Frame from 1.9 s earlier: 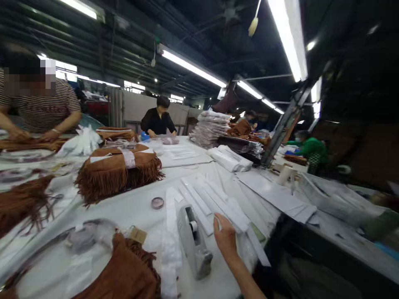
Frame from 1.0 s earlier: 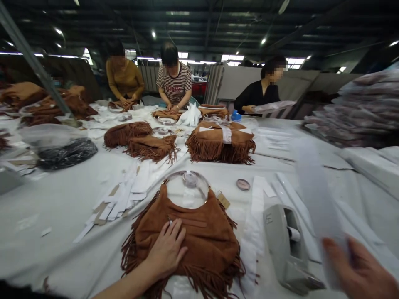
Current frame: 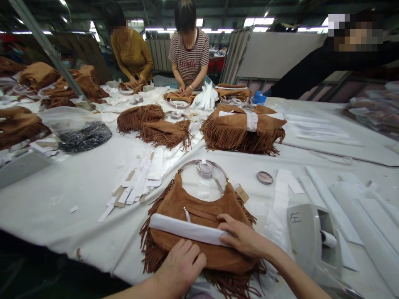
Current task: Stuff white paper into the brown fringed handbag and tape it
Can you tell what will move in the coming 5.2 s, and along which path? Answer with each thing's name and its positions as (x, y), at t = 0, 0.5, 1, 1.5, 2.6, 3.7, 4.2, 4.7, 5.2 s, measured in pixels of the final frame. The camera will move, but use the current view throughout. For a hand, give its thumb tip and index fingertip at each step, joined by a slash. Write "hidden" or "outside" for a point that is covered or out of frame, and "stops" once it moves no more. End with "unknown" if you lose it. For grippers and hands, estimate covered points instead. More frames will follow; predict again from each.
long white paper strip: (193, 231) (199, 236) (200, 236) (202, 236) stops
left hand: (200, 262)/(200, 262) (197, 247)/(199, 239) (196, 246)/(200, 238) (199, 239)/(199, 237) (201, 232)/(198, 236) (206, 235)/(199, 237) (206, 236)/(200, 238) (200, 236)/(210, 226) (202, 233)/(207, 219)
right hand: (224, 237)/(221, 240) (222, 240)/(225, 242) (232, 242)/(234, 248) (212, 251)/(214, 238) (207, 230)/(210, 234) (214, 209)/(219, 213) (222, 233)/(226, 239) (210, 236)/(210, 239) (209, 180)/(211, 175)

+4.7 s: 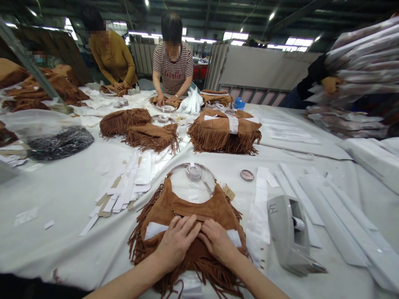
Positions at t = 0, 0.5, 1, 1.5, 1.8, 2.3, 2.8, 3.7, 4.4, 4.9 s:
translucent wrapping band: (194, 193) (197, 186) (195, 178) (192, 220) (192, 223) (192, 222) (192, 228) (191, 229) (191, 229) (190, 221)
left hand: (191, 235)/(200, 224) (192, 232)/(197, 218) (193, 232)/(196, 218) (190, 236)/(195, 225) (186, 232)/(192, 218) (187, 251)/(191, 245) (185, 256)/(192, 243) (185, 253)/(189, 248) (186, 249)/(194, 233) (185, 249)/(193, 240)
right hand: (201, 234)/(200, 236) (197, 181)/(200, 175) (195, 181)/(195, 184) (199, 241)/(190, 236) (200, 242)/(192, 239) (191, 255)/(193, 258) (192, 202)/(193, 202) (180, 188)/(179, 184) (178, 186)/(179, 185) (204, 244)/(190, 227)

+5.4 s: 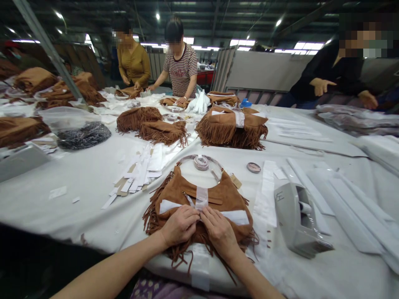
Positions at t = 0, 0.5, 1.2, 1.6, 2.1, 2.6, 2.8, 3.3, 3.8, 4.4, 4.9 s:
translucent wrapping band: (201, 199) (202, 204) (200, 204) (200, 205) (199, 208) (199, 200) (199, 206) (199, 207) (197, 209) (198, 208) (198, 205)
left hand: (195, 222)/(203, 217) (195, 188)/(198, 190) (206, 181)/(204, 182) (212, 183)/(209, 180) (204, 194)/(210, 193) (195, 236)/(203, 221) (191, 236)/(200, 224) (185, 239)/(199, 227) (187, 242)/(198, 226) stops
right hand: (207, 222)/(199, 214) (207, 222)/(200, 217) (205, 222)/(197, 218) (206, 221)/(197, 216) (203, 222)/(195, 215) (200, 234)/(194, 221) (213, 246)/(204, 236) (232, 280)/(220, 262) (205, 275)/(194, 267) (200, 280)/(189, 271) (203, 286)/(186, 274)

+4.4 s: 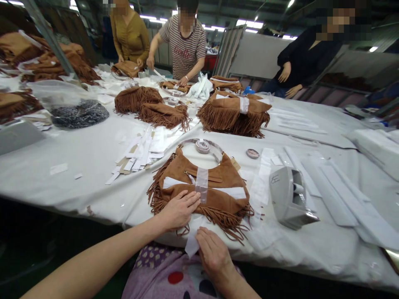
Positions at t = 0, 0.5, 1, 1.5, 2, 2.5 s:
left hand: (191, 213)/(201, 202) (192, 214)/(202, 200) (190, 216)/(203, 199) (200, 203)/(201, 188) (200, 192)/(204, 178) (211, 208)/(213, 189)
right hand: (204, 243)/(194, 236) (208, 245)/(193, 237) (205, 231)/(193, 228) (209, 183)/(204, 186) (208, 178)/(207, 181) (206, 177)/(208, 183)

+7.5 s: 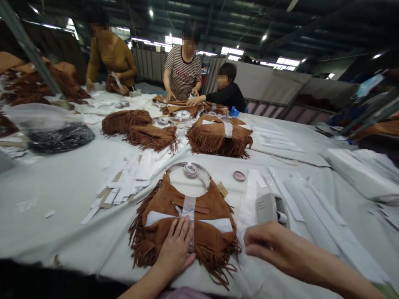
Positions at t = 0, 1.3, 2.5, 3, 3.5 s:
piece of clear tape: (243, 244) hidden (184, 204) hidden hidden
right hand: (247, 247)/(254, 259) (216, 262)/(215, 264) (188, 206)/(190, 205) (190, 209)/(187, 196) (192, 189)/(194, 194)

